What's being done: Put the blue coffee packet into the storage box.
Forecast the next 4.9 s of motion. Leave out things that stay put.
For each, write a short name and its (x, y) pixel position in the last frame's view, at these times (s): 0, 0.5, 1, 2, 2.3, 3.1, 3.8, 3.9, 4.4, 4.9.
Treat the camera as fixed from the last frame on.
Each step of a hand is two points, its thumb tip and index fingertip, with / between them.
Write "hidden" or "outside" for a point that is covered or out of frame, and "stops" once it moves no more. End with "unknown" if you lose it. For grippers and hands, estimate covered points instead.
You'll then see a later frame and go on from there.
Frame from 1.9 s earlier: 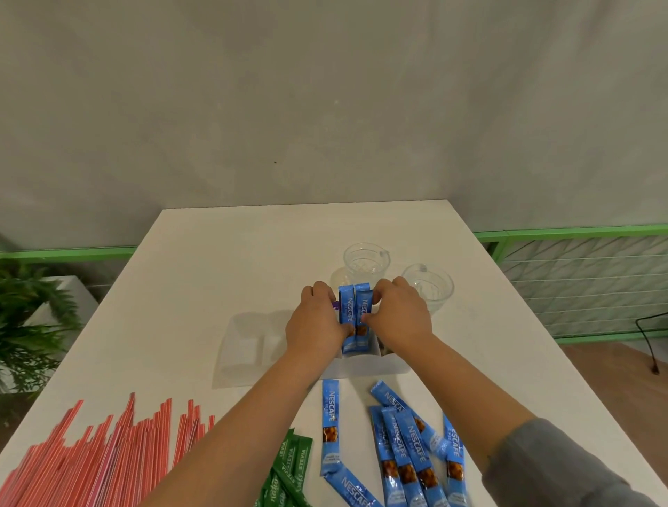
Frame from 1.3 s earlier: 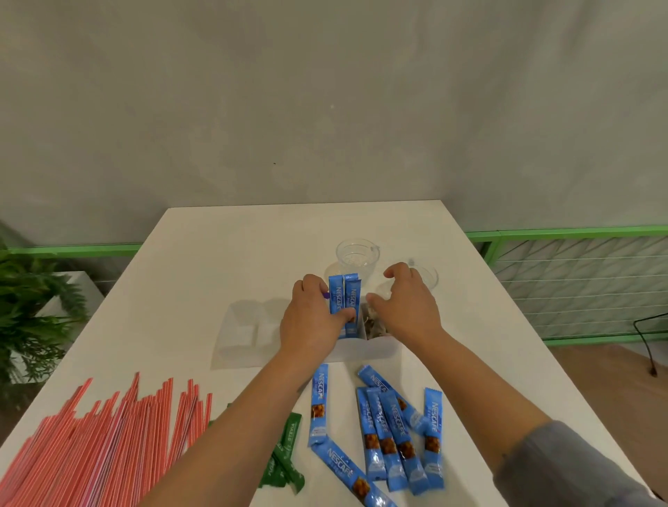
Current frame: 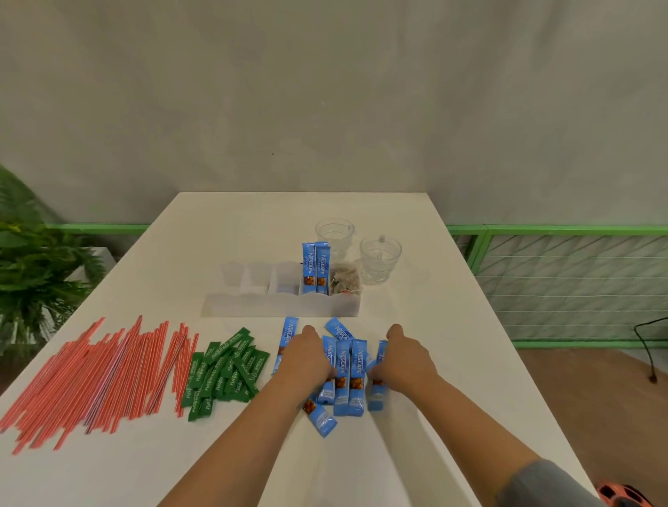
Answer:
blue coffee packet: (328, 370) (327, 352) (310, 271) (311, 275) (311, 276) (310, 270) stops
blue coffee packet: (379, 376) (389, 348) (356, 268) (324, 273) stops
blue coffee packet: (342, 377) (342, 377) (342, 377) (342, 377) (342, 377) (342, 377) (342, 377) (342, 377) (344, 377) (334, 327)
blue coffee packet: (358, 377) (358, 377) (358, 377) (358, 377) (358, 377) (358, 377) (358, 377) (358, 377) (359, 377) (365, 321)
left hand: (338, 370)/(315, 343) (335, 349)/(320, 337) (306, 264)/(305, 265) (309, 269)/(301, 264) (308, 271)/(298, 256) (323, 281)/(307, 267) (346, 367)/(330, 342) (348, 373)/(330, 347) (351, 380)/(330, 354) (332, 326)/(333, 327)
right hand: (371, 368)/(391, 342) (378, 345)/(391, 335) (357, 260)/(358, 262) (325, 260)/(335, 257) (323, 263)/(339, 249) (344, 267)/(358, 254) (350, 358)/(367, 336) (351, 363)/(366, 340) (356, 367)/(368, 351) (363, 317)/(359, 313)

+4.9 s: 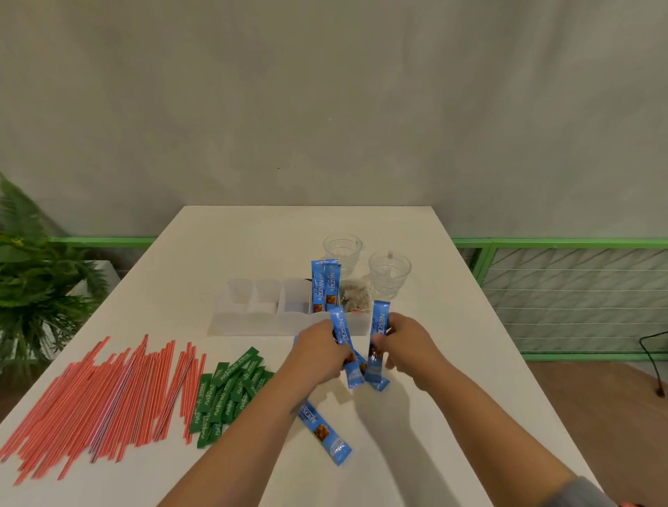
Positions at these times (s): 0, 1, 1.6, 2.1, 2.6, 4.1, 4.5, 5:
blue coffee packet: (345, 347) (316, 288) (316, 290) (315, 286) (315, 286) (315, 286) hidden hidden
blue coffee packet: (377, 341) (332, 290) (333, 293) (331, 289) (331, 289) (331, 289) hidden hidden
blue coffee packet: (294, 368) (294, 368) (294, 368) (294, 368) (294, 368) (312, 329) (311, 284) (315, 285)
blue coffee packet: (365, 369) (365, 369) (365, 369) (365, 369) (365, 369) (356, 338) (343, 285) (333, 289)
left hand: (344, 346)/(345, 347) (315, 290)/(312, 284) (317, 298)/(307, 275) (316, 296)/(303, 275) (308, 324)/(299, 314) (315, 320)/(313, 325) (306, 280)/(308, 276) (311, 290)/(310, 281)
right hand: (376, 337)/(371, 333) (336, 286)/(342, 286) (335, 290)/(350, 268) (335, 284)/(356, 268) (361, 306)/(371, 297) (356, 333)/(350, 332) (349, 277)/(346, 271) (340, 280)/(343, 283)

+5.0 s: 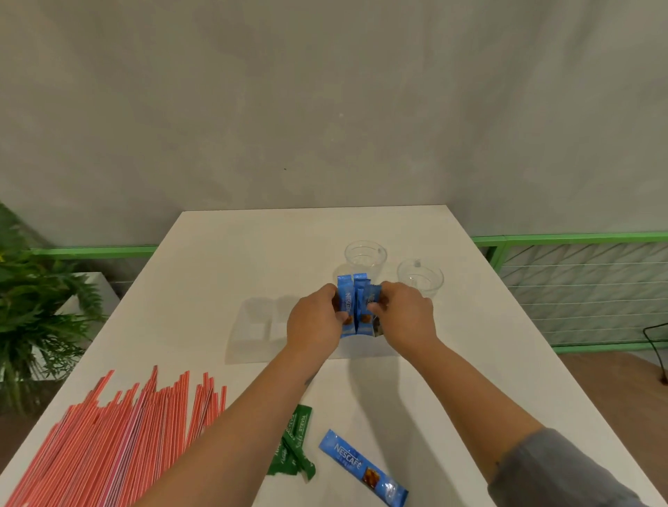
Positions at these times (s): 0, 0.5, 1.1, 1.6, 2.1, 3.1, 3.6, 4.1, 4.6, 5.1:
blue coffee packet: (363, 469) (363, 469) (363, 469) (363, 469) (363, 469) (375, 380) (370, 304) (363, 310) (362, 310) (360, 315)
left hand: (343, 312)/(340, 300) (346, 322)/(336, 296) (355, 319)/(330, 286) (348, 336)/(330, 313) (344, 446)/(339, 405) (356, 333)/(354, 327) (355, 299)/(357, 285) (345, 298)/(346, 288) (350, 314)/(347, 285) (340, 309)/(327, 288)
right hand: (374, 299)/(377, 302) (375, 308)/(379, 298) (370, 311)/(383, 288) (372, 333)/(380, 315) (350, 456)/(354, 420) (365, 366)/(373, 369) (377, 298)/(374, 294) (368, 308)/(375, 311) (366, 315)/(379, 288) (358, 305)/(373, 285)

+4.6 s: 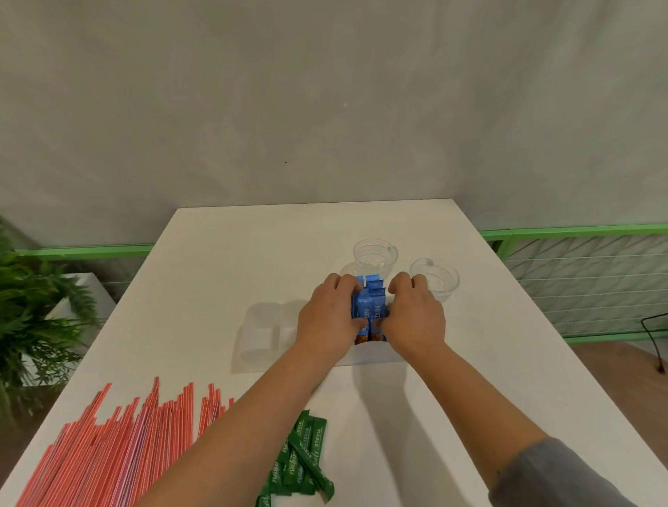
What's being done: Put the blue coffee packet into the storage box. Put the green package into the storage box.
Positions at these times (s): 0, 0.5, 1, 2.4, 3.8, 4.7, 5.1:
green stick packet: (310, 464) (310, 464) (310, 464) (343, 406) (338, 313) (343, 333) (343, 333)
left hand: (364, 319)/(359, 288) (354, 314)/(340, 292) (292, 374)/(291, 358) (292, 405)/(288, 382) (327, 300)/(317, 294) (308, 304)/(296, 289) (296, 357)/(288, 344)
right hand: (380, 319)/(393, 291) (372, 310)/(387, 288) (328, 373)/(333, 353) (325, 397)/(335, 382) (336, 291)/(338, 281) (330, 288)/(334, 274) (308, 334)/(311, 326)

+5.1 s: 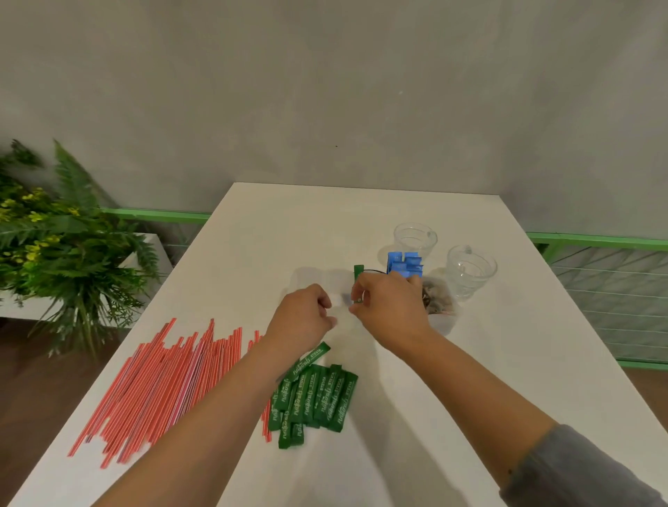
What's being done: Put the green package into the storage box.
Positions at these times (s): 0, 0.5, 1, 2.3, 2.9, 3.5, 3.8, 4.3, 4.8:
green stick packet: (307, 361) (307, 361) (321, 354) (358, 286) (359, 287) stops
green stick packet: (342, 401) (342, 401) (350, 404) (371, 282) (370, 289) stops
left hand: (335, 315)/(328, 304) (323, 353)/(318, 339) (310, 343)/(318, 329) (360, 274)/(354, 263) (360, 279)/(349, 261) (359, 270)/(339, 259) (345, 278)/(329, 270) (330, 358)/(324, 345) (336, 395)/(326, 372)
right hand: (349, 294)/(351, 288) (335, 385)/(354, 366) (350, 386)/(355, 363) (386, 255)/(382, 261) (371, 264)/(376, 256) (373, 262)/(377, 256) (366, 264)/(370, 259) (344, 344)/(345, 337) (347, 377)/(348, 364)

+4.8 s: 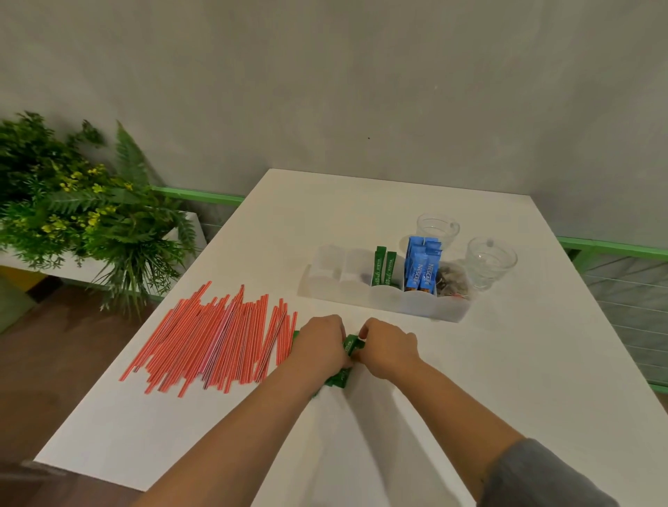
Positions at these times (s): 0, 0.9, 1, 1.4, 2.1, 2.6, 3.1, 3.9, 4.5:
green stick packet: (352, 355) (379, 302) (384, 284) (393, 261) (384, 271) stops
green stick packet: (341, 362) (367, 316) (371, 300) (379, 260) (377, 269) stops
left hand: (349, 358)/(341, 338) (376, 323)/(369, 292) (382, 309)/(377, 272) (389, 258)/(379, 246) (376, 261)/(373, 260) (371, 256)/(368, 242) (372, 257)/(363, 244) (327, 316)/(322, 302) (315, 349)/(316, 331)
right hand: (360, 345)/(362, 335) (372, 307)/(376, 298) (378, 292)/(380, 284) (396, 244)/(394, 242) (391, 252)/(394, 258) (393, 252)/(394, 248) (388, 257)/(394, 250) (351, 310)/(362, 299) (343, 346)/(347, 326)

